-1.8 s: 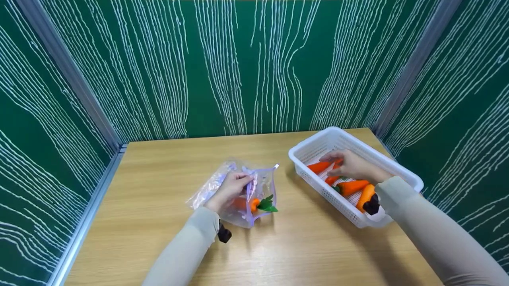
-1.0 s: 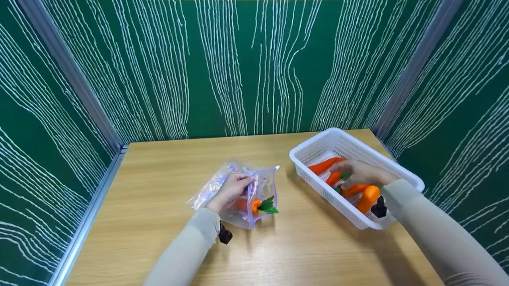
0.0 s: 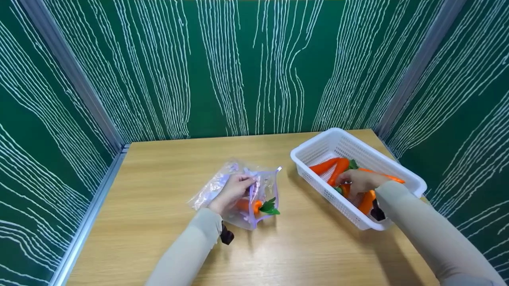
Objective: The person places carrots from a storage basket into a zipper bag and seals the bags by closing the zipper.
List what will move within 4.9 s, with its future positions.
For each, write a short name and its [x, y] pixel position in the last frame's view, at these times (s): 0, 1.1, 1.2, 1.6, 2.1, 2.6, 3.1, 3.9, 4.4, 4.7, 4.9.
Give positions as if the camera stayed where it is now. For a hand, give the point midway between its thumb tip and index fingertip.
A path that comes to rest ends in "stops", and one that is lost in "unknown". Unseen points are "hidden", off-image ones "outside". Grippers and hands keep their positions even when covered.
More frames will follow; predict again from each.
orange toy carrot with thin green stalks: [349, 190] [346, 184] [345, 183] [344, 179] [342, 171] [337, 167] [328, 169] [307, 181] [299, 188] [294, 190] [293, 190]
right hand: [352, 192] [349, 185] [349, 184] [345, 178] [345, 170] [339, 166] [328, 168] [308, 181] [300, 185] [296, 187] [295, 188]

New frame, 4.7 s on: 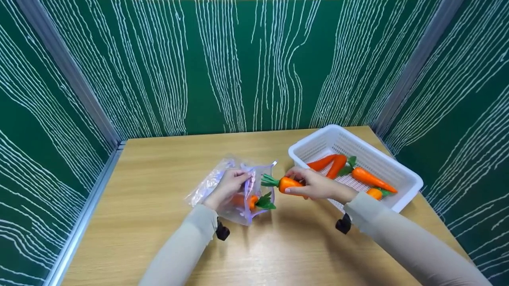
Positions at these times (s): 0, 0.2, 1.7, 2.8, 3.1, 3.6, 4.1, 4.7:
orange toy carrot with thin green stalks: [293, 187] [291, 187] [278, 193] [265, 196] [265, 196] [266, 195] [262, 194] [248, 195]
right hand: [294, 183] [293, 185] [289, 195] [277, 197] [281, 196] [291, 199] [287, 197] [274, 200]

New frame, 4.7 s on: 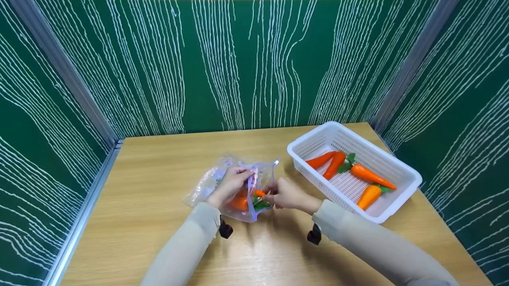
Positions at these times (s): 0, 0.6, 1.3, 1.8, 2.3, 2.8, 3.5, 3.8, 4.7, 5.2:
right hand: [273, 197] [272, 199] [282, 187] [295, 175] [307, 165] [317, 158] [327, 156] [331, 158] [334, 174] [336, 173]

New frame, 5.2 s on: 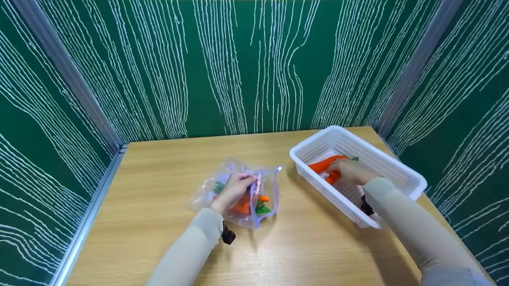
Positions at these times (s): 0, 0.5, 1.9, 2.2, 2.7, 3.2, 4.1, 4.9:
red-orange toy chili pepper: [335, 174] [335, 172] [339, 167] [337, 165] [334, 166] [331, 165] [319, 170] [308, 182]
right hand: [339, 178] [342, 180] [336, 164] [335, 161] [334, 159] [332, 159] [321, 164] [312, 175]

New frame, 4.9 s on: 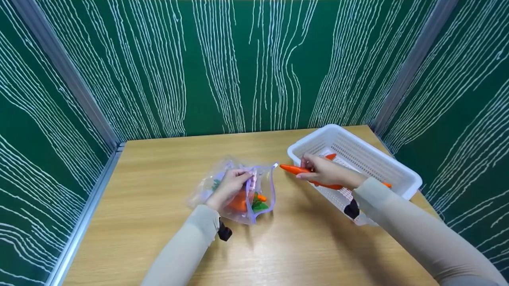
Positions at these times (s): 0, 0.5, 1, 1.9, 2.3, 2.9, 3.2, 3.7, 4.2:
red-orange toy chili pepper: [309, 176] [305, 184] [299, 189] [278, 195] [271, 193] [266, 196] [263, 195] [259, 195] [251, 197]
right hand: [310, 172] [308, 180] [304, 188] [295, 197] [291, 194] [288, 194] [288, 192] [285, 195] [280, 197]

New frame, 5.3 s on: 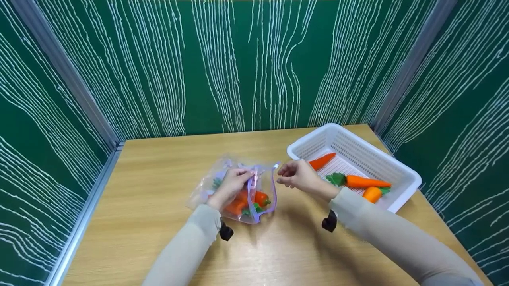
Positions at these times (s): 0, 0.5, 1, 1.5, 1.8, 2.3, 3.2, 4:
right hand: [288, 177] [298, 166] [307, 160] [314, 157] [318, 155] [325, 154] [325, 160] [323, 164]

